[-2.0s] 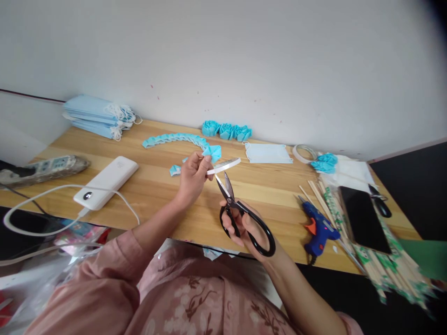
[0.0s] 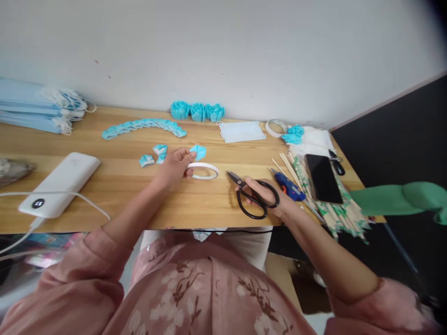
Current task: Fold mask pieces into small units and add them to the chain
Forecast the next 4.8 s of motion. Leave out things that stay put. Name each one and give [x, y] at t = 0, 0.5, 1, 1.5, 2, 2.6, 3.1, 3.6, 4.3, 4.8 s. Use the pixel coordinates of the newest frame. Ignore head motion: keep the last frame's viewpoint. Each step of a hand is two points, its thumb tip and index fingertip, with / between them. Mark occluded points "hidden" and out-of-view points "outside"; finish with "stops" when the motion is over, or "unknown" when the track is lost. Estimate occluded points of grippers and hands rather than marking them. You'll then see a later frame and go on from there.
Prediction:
small folded blue mask piece: [198, 152] [204, 154] [207, 159] [203, 153] [202, 153] [202, 155] [202, 154] [202, 154] [205, 153] [209, 155]
thin white tape roll: [202, 171] [208, 164] [205, 170] stops
small white tape piece: [233, 175] [231, 171] [229, 169] [228, 168] [221, 157] [208, 158] [207, 159] [204, 158] [207, 157] [211, 158]
left hand: [198, 152]/[191, 161] [202, 156]/[196, 162] [206, 160]/[202, 166] [203, 155]/[197, 163] [204, 154]/[195, 163] [200, 157]/[194, 165] [202, 157]/[194, 166] [203, 157]/[201, 164] [204, 156]/[201, 163] [207, 159]/[203, 167]
right hand: [244, 179]/[242, 194] [248, 183]/[245, 189] [233, 172]/[230, 170] [233, 169]/[231, 171] [225, 161]/[219, 161] [214, 161]/[208, 161] [213, 161]/[206, 162] [211, 162]/[203, 160] [210, 156]/[208, 142] [209, 158]/[210, 142]

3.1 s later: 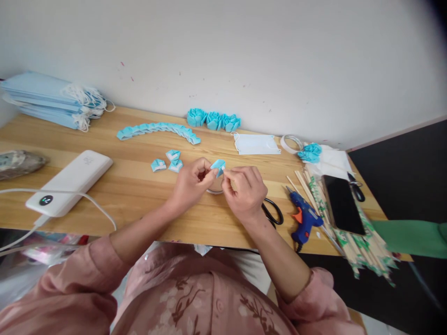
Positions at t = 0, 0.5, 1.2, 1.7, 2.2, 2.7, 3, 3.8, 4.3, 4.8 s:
small folded blue mask piece: [219, 167] [219, 166] [222, 165] [225, 167] [215, 157] [221, 172] [219, 166] [214, 157] [216, 159] [196, 143]
thin white tape roll: [216, 181] [216, 181] [216, 181] [216, 181] [216, 181] [216, 181] [219, 181] [221, 176] [221, 178] [214, 168]
small white tape piece: [223, 172] [220, 170] [224, 170] [227, 171] [217, 160] [221, 175] [221, 169] [218, 161] [220, 162] [200, 144]
left hand: [218, 170]/[209, 178] [220, 170]/[216, 177] [221, 169]/[216, 175] [223, 172]/[217, 179] [213, 163]/[207, 170] [215, 176]/[212, 179] [217, 171]/[212, 174] [216, 163]/[211, 166] [218, 165]/[213, 168] [196, 150]/[196, 158]
right hand: [229, 175]/[221, 175] [227, 175]/[219, 172] [227, 169]/[225, 154] [225, 171]/[227, 154] [245, 165]/[242, 152] [233, 205]/[230, 197] [219, 198]/[222, 191] [236, 185]/[234, 177] [235, 182]/[230, 181] [245, 206]/[237, 185]

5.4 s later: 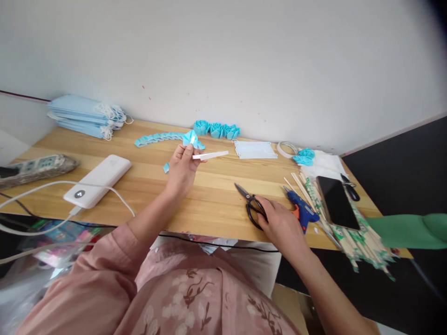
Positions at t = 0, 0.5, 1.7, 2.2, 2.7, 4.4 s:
small folded blue mask piece: [191, 140] [193, 141] [194, 142] [194, 142] [201, 147] [259, 237]
thin white tape roll: [210, 155] [210, 154] [214, 158] [214, 158] [215, 163] [247, 171]
black-handled scissors: [253, 203] [233, 208] [205, 194] [207, 194] [231, 210] [262, 208]
small white tape piece: [193, 140] [193, 140] [196, 141] [196, 142] [203, 147] hidden
small white tape piece: hidden hidden hidden hidden [214, 172] [249, 186]
left hand: [194, 142]/[191, 152] [194, 143]/[193, 151] [198, 144]/[194, 154] [198, 145]/[195, 154] [202, 150]/[198, 157] [255, 236]/[255, 240]
right hand: [263, 214]/[255, 199] [244, 222]/[213, 197] [197, 184]/[188, 180] [199, 183]/[189, 184] [223, 212]/[212, 200] [268, 195]/[263, 194]

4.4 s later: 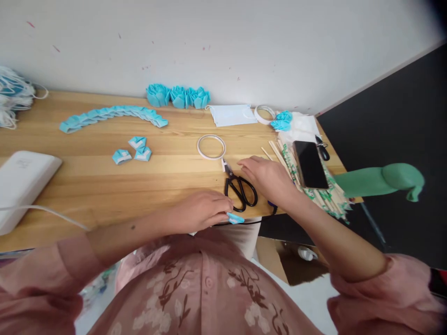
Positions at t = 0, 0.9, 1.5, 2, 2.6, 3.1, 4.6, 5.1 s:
small folded blue mask piece: [235, 219] [235, 213] [221, 140] [224, 149] [235, 136] [218, 119] [178, 129] [186, 136]
small white tape piece: hidden hidden [223, 143] [225, 152] [236, 139] [222, 120] [182, 130] hidden
small white tape piece: [224, 163] [231, 159] [228, 156] [231, 155] [218, 173] [239, 148] [212, 158] [196, 97]
left hand: [231, 220]/[232, 221] [230, 212]/[230, 214] [216, 144]/[212, 148] [221, 150]/[220, 153] [232, 139]/[229, 141] [222, 121]/[217, 133] [182, 134]/[180, 146] [185, 142]/[181, 154]
right hand: [245, 170]/[240, 169] [233, 157]/[233, 161] [231, 156]/[230, 160] [234, 156]/[233, 159] [225, 173]/[222, 175] [244, 148]/[242, 151] [221, 161]/[219, 165] [186, 138]/[196, 105]

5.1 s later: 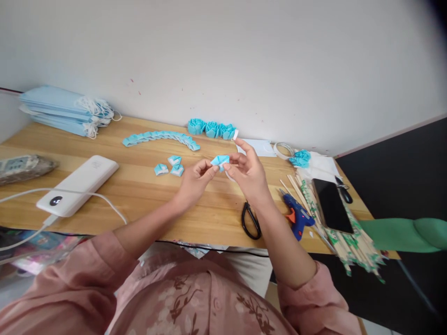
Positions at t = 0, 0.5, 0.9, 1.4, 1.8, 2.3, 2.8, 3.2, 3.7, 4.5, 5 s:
small folded blue mask piece: [221, 162] [227, 166] [225, 167] [230, 180] [229, 183] [227, 187] [223, 179] [229, 175] [226, 177] stops
small white tape piece: [235, 135] [236, 136] [234, 138] [231, 143] [226, 149] [222, 156] [230, 148] [241, 146] [236, 149] stops
left hand: [220, 166]/[213, 175] [223, 173]/[221, 178] [225, 170]/[220, 177] [228, 181]/[220, 186] [226, 180]/[223, 184] [224, 183]/[223, 186] [232, 181]/[226, 166] [222, 165]/[225, 167] [228, 174]/[222, 180] [230, 178]/[223, 184] [232, 181]/[224, 187]
right hand: [222, 164]/[232, 140] [225, 163]/[233, 139] [223, 164]/[230, 142] [234, 174]/[231, 147] [233, 179]/[226, 153] [231, 184]/[222, 160] [228, 177]/[229, 152] [233, 171]/[239, 148] [229, 174]/[233, 152] stops

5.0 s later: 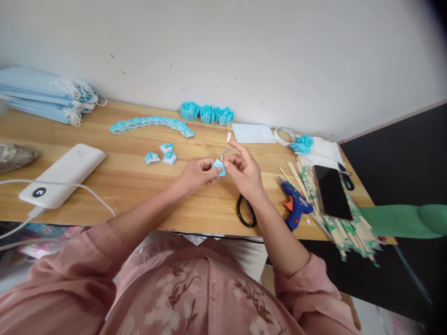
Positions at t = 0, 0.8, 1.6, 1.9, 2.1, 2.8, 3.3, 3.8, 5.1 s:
small white tape piece: [229, 137] [229, 139] [229, 137] [228, 137] [241, 141] [221, 164] stops
right hand: [225, 162]/[228, 139] [227, 166]/[228, 141] [223, 168]/[228, 139] [223, 168]/[228, 141] [238, 156]/[239, 144] [223, 168]/[225, 170] stops

